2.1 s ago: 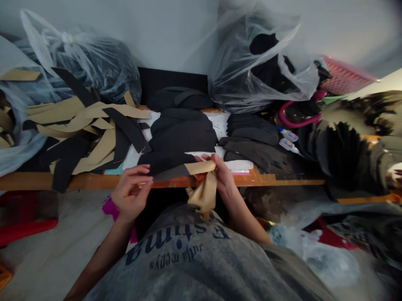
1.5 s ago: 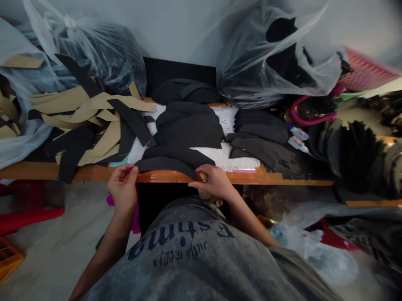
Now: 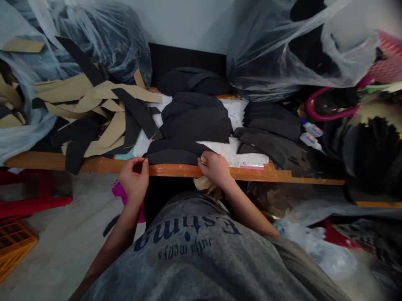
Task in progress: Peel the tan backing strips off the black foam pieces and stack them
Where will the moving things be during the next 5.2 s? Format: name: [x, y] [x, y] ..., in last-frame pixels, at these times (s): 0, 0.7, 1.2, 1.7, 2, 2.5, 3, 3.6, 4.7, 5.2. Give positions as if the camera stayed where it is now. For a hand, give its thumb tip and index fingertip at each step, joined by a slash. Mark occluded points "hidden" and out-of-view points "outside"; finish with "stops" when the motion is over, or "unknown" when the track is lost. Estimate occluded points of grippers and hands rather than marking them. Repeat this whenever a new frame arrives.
bunch of tan backing strips: [207, 184] [207, 181] [213, 179] [212, 183] [211, 182] [275, 188] [205, 188] [199, 197] [215, 190] [210, 187]
curved black foam strip: [173, 156] [177, 156] [178, 157] [179, 156] [185, 159] [253, 139] stops
curved black foam strip: [139, 110] [139, 110] [139, 110] [139, 110] [139, 110] [149, 117] [151, 145] [176, 183] [183, 174] [175, 154]
left hand: [146, 160]/[143, 160] [160, 165]/[155, 154] [164, 166]/[164, 154] [163, 165]/[161, 153] [157, 160]/[162, 154] [154, 138]/[163, 133] [174, 167]/[182, 165] [178, 176]/[189, 174] [177, 176]/[168, 147] [149, 157]/[146, 152]
right hand: [200, 159]/[202, 162] [197, 159]/[204, 159] [195, 160]/[208, 158] [198, 163]/[199, 155] [210, 155]/[210, 156] [269, 148]/[274, 146] [184, 163]/[183, 164] [190, 179]/[194, 178] [197, 170]/[199, 172] [197, 157]/[200, 160]

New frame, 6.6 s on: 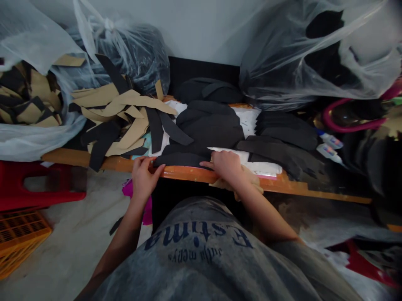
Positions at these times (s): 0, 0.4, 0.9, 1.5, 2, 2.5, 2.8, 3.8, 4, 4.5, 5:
bunch of tan backing strips: [229, 182] [227, 188] [232, 192] [253, 204] [230, 198] [225, 201] [222, 205] [233, 202] [231, 198] [226, 195] [222, 190]
curved black foam strip: [183, 159] [185, 159] [187, 165] [269, 147] stops
curved black foam strip: [174, 130] [174, 130] [174, 130] [178, 142] [185, 158] [200, 190] [200, 198] [192, 164] [195, 154] [191, 153] [190, 152]
left hand: [163, 164]/[156, 158] [159, 163]/[155, 158] [158, 161]/[159, 159] [192, 156]/[197, 154] [200, 177]/[213, 175] [202, 178]/[219, 177] [201, 180]/[211, 179] [172, 155]/[168, 155] [171, 154]/[167, 154] [166, 149]/[162, 151] [166, 147]/[163, 149]
right hand: [202, 163]/[215, 161] [210, 167]/[214, 158] [220, 167]/[220, 166] [243, 167]/[241, 167] [212, 175]/[213, 177] [211, 184]/[216, 182] [214, 182]/[214, 183] [211, 177]/[215, 179] [214, 173]/[219, 166] [214, 163]/[215, 166] [213, 158]/[214, 161]

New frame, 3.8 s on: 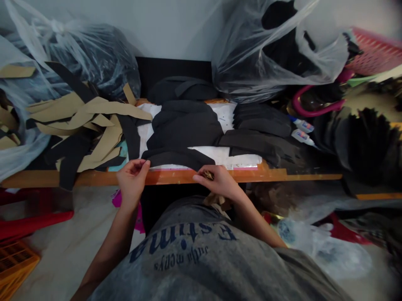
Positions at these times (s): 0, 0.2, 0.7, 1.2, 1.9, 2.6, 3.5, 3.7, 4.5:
bunch of tan backing strips: [215, 199] [215, 195] [209, 193] [206, 189] [204, 187] [215, 187] [216, 190] stops
curved black foam strip: [171, 167] [174, 157] [170, 156] [170, 155] [171, 154] [170, 161] [173, 168] stops
left hand: [149, 161]/[146, 162] [148, 160]/[145, 161] [143, 155]/[140, 157] [144, 153]/[141, 155] [149, 154]/[145, 155] [148, 162]/[143, 162] [150, 177]/[143, 167] [149, 179]/[147, 166] [152, 174]/[147, 175]
right hand: [191, 178]/[197, 178] [196, 173]/[201, 165] [195, 163]/[197, 166] [193, 158]/[196, 160] [193, 158]/[197, 157] [194, 163]/[199, 159] [198, 166]/[202, 163] stops

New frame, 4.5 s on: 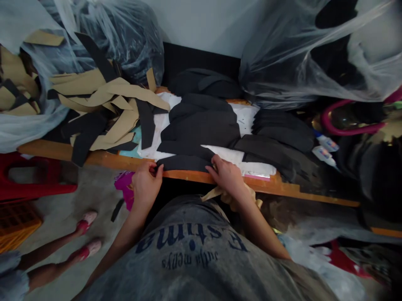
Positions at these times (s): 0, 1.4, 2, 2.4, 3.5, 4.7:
left hand: [161, 165]/[156, 165] [163, 168]/[162, 175] [160, 166]/[155, 172] [172, 177]/[174, 161] [208, 168]/[214, 165] [205, 169]/[206, 171]
right hand: [208, 166]/[213, 164] [209, 166]/[212, 163] [208, 166]/[212, 163] [209, 166]/[212, 164] [219, 173]/[218, 168] [217, 170]/[215, 168]

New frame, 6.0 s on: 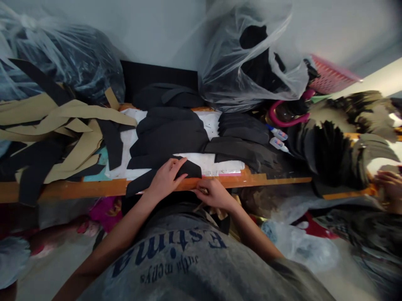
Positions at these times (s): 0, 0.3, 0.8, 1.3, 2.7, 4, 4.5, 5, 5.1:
bunch of tan backing strips: [215, 209] [215, 208] [219, 204] [257, 199] [186, 210] [204, 206] [221, 212] [204, 206] [201, 205]
curved black foam strip: [155, 175] [157, 173] [179, 173] [237, 149] [232, 149] stops
curved black foam strip: [113, 144] [113, 144] [113, 144] [113, 145] [164, 189] [170, 199] [185, 179] [167, 168] [165, 166]
left hand: [184, 172]/[186, 162] [190, 176]/[185, 164] [183, 172]/[190, 161] [117, 162]/[108, 152] [166, 183]/[172, 177] [169, 191]/[181, 178] [141, 173]/[136, 160] [139, 174]/[137, 168] [136, 174]/[135, 167]
right hand: [195, 188]/[199, 194] [202, 184]/[194, 181] [209, 175]/[208, 179] [264, 155]/[265, 157] [180, 181]/[183, 185] [185, 184]/[187, 188] [214, 177]/[218, 179] [193, 170]/[195, 169] [189, 169]/[190, 167]

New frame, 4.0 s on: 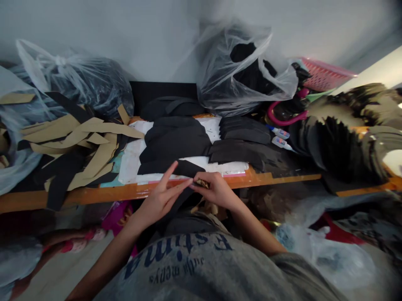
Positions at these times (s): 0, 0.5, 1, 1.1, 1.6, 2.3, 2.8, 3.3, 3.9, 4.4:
bunch of tan backing strips: [210, 205] [227, 210] [211, 206] [208, 205] [207, 205] [206, 206] [205, 207] [205, 207] [222, 212] [211, 199]
curved black foam strip: [178, 199] [191, 180] [173, 171] [172, 170] [169, 171] [167, 171] [168, 170] [169, 169] [171, 171] [171, 173]
left hand: [177, 192]/[187, 178] [150, 178]/[146, 167] [148, 179]/[147, 173] [146, 179]/[145, 173] [145, 179]/[146, 176] [150, 181]/[131, 171] [176, 188]/[174, 174] [176, 189]/[175, 173] [174, 187]/[171, 171] [155, 186]/[148, 175]
right hand: [191, 185]/[193, 188] [218, 176]/[223, 179] [198, 172]/[200, 172] [194, 171]/[195, 170] [191, 171]/[191, 170] [190, 173]/[190, 171] [191, 176]/[190, 172] [194, 182]/[192, 170] [200, 184]/[198, 172] [196, 171]/[195, 165]

